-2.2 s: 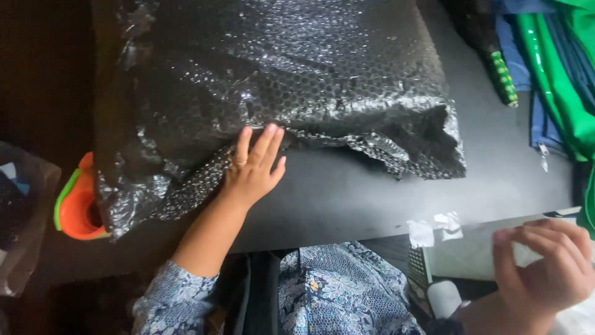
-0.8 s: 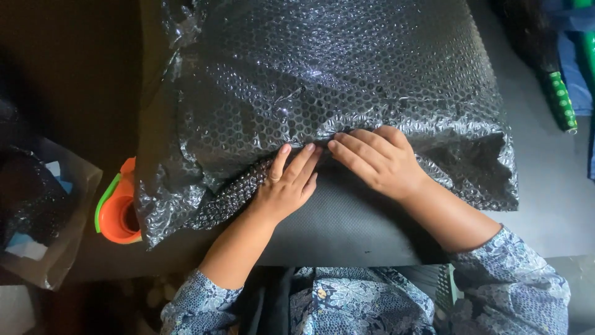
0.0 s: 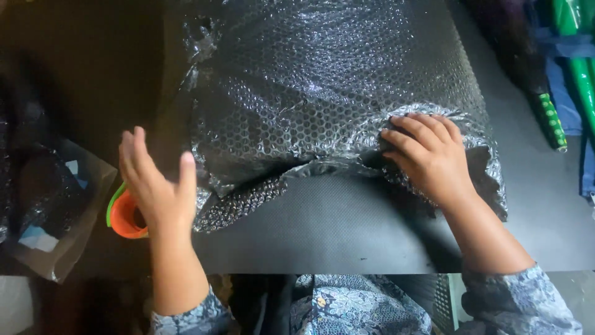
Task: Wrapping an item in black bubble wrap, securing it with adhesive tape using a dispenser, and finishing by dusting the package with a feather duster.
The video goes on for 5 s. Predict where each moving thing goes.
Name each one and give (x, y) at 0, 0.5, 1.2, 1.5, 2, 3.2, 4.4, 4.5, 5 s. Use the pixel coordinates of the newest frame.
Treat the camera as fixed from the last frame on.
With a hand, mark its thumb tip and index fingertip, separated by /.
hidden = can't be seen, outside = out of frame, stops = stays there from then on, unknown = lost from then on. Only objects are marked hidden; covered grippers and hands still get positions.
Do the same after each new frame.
black bubble-wrapped package: (330, 84) (353, 77) (354, 81) (351, 78) (348, 68) (343, 77) (344, 94) (346, 93) (322, 89)
left hand: (192, 156)/(148, 131) (210, 185)/(207, 157) (262, 223)/(256, 219) (266, 207)/(270, 190) (258, 184)/(260, 180) (234, 174)/(229, 172) (228, 173)/(222, 166) (226, 175)/(223, 166) (227, 182)/(229, 173)
right hand: (386, 149)/(385, 133) (429, 120)/(420, 89) (293, 201)/(283, 194) (295, 224)/(296, 221) (271, 167)/(275, 164) (391, 215)/(393, 214) (363, 171)/(378, 171) (427, 193)/(441, 195) (505, 287)/(493, 280)

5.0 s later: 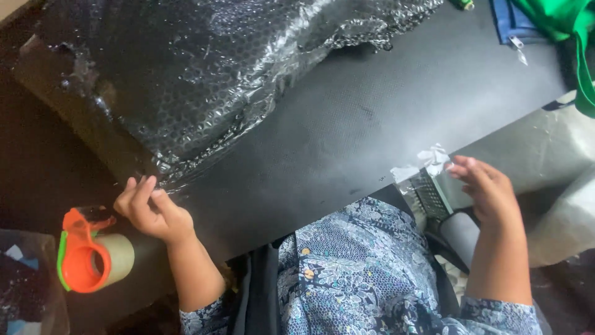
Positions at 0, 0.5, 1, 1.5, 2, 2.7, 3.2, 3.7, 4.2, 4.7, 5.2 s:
black bubble-wrapped package: (200, 51) (210, 55) (212, 38) (207, 39) (209, 34) (225, 33) (204, 53) (194, 47) (186, 32) (186, 23) (185, 16)
left hand: (152, 191)/(151, 182) (153, 188)/(156, 177) (160, 179)/(162, 172) (153, 180)/(158, 173) (163, 195)/(155, 178) (214, 156)/(188, 140) (149, 170)/(88, 146) (325, 121)/(331, 109) (321, 116)/(319, 127) (318, 89)/(320, 88) (325, 81)/(319, 78)
right hand: (466, 161)/(457, 159) (428, 147)/(429, 157) (187, 191)/(193, 185) (168, 182)/(174, 179) (181, 166)/(173, 161) (413, 110)/(415, 111) (430, 117)/(427, 114) (386, 96)/(379, 90) (352, 100)/(328, 81) (326, 111)/(328, 81) (340, 68)/(353, 74)

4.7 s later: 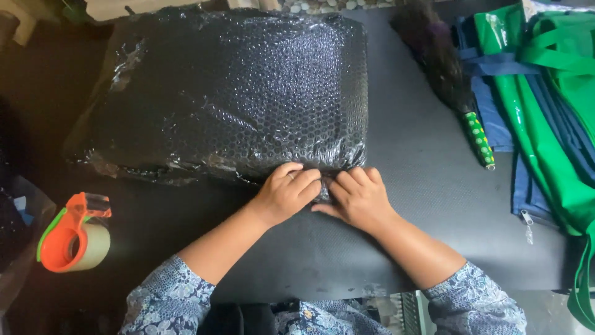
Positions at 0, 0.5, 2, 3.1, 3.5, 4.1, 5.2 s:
black bubble-wrapped package: (232, 98) (231, 96) (238, 134) (224, 122) (219, 118) (216, 109) (220, 102)
strip of clear tape: (377, 291) (377, 291) (379, 300) (339, 184) (333, 165) (336, 165) hidden
left hand: (318, 185)/(321, 183) (324, 182)/(320, 179) (370, 286)/(364, 298) (338, 204)/(335, 204) (322, 184)/(323, 181) (319, 192)/(330, 170) (307, 192)/(319, 175)
right hand: (318, 206)/(329, 182) (342, 177)/(352, 187) (346, 170)/(359, 158) (345, 173)/(360, 158) (344, 174)/(359, 157) (344, 174)/(358, 157) (332, 190)/(328, 175)

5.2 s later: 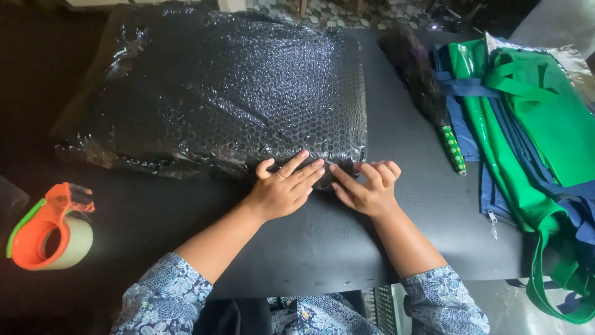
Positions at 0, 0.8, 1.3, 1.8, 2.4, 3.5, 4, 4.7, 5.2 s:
black bubble-wrapped package: (223, 98) (236, 100) (246, 105) (221, 102) (234, 107) (224, 104) (226, 101) stops
feather duster with green handle: (423, 88) (425, 84) (334, 14) (185, 70) (161, 128) (206, 60) (310, 23) (321, 22) (298, 56)
left hand: (310, 187)/(324, 171) (296, 198)/(304, 174) (71, 96)/(46, 86) (41, 115)/(67, 109) (71, 120)/(77, 129) (31, 119)/(60, 104) stops
right hand: (336, 185)/(333, 171) (437, 147)/(455, 141) (394, 109)/(408, 83) (291, 83)/(290, 74) (286, 102)/(282, 95) (330, 81)/(328, 73) (399, 65)/(397, 66) (411, 65)/(408, 64) (400, 74)/(399, 78)

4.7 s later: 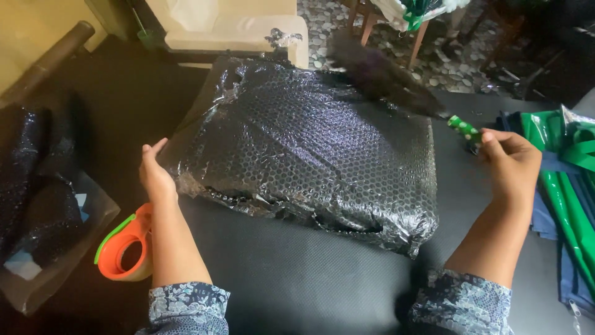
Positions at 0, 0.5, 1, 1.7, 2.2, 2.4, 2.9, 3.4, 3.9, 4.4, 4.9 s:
black bubble-wrapped package: (307, 152) (308, 152) (308, 151) (308, 148) (306, 146) (304, 146) (353, 145) (347, 148) stops
feather duster with green handle: (395, 88) (368, 115) (410, 167) (422, 161) (433, 171) (450, 142) (392, 59) (442, 82) (392, 87) (361, 82) (351, 81)
left hand: (145, 147)/(164, 138) (145, 148)/(165, 137) (146, 148)/(166, 138) (146, 148)/(166, 138) (145, 147)/(157, 136) (147, 145)/(163, 139) (193, 142)/(215, 159) (201, 141)/(213, 145) (182, 146)/(194, 144) (182, 148)/(196, 149) (174, 155)/(177, 149)
right hand: (485, 136)/(481, 134) (471, 142)/(469, 145) (526, 157)/(526, 158) (546, 167)/(543, 174) (562, 172)/(563, 179) (576, 183)/(573, 191) (414, 111)/(426, 107) (444, 110)/(447, 108) (426, 114)/(429, 113) (424, 114)/(427, 114) (434, 140)/(436, 134)

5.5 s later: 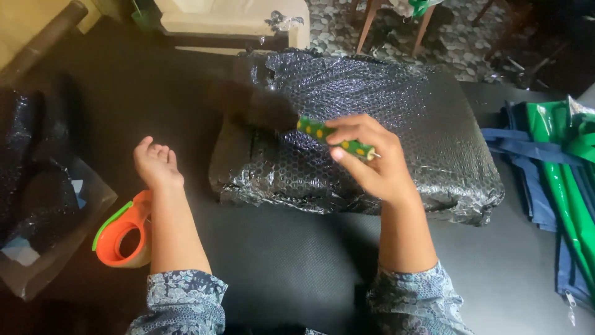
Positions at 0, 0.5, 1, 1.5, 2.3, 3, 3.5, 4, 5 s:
feather duster with green handle: (270, 110) (278, 94) (284, 143) (467, 56) (495, 116) (477, 108) (500, 168) (364, 228) (461, 213)
left hand: (145, 140)/(148, 139) (148, 138)/(150, 139) (154, 138)/(155, 139) (197, 134)/(203, 127) (205, 131)/(217, 129) (206, 132)/(216, 131) (206, 132)/(218, 132) (193, 133)/(207, 119) (217, 131)/(223, 115)
right hand: (333, 150)/(330, 142) (337, 140)/(336, 132) (382, 156)/(375, 147) (538, 142)/(556, 133) (529, 130)/(533, 130) (472, 130)/(483, 129) (519, 167)/(535, 171) (553, 212)/(574, 184) (590, 179)/outside

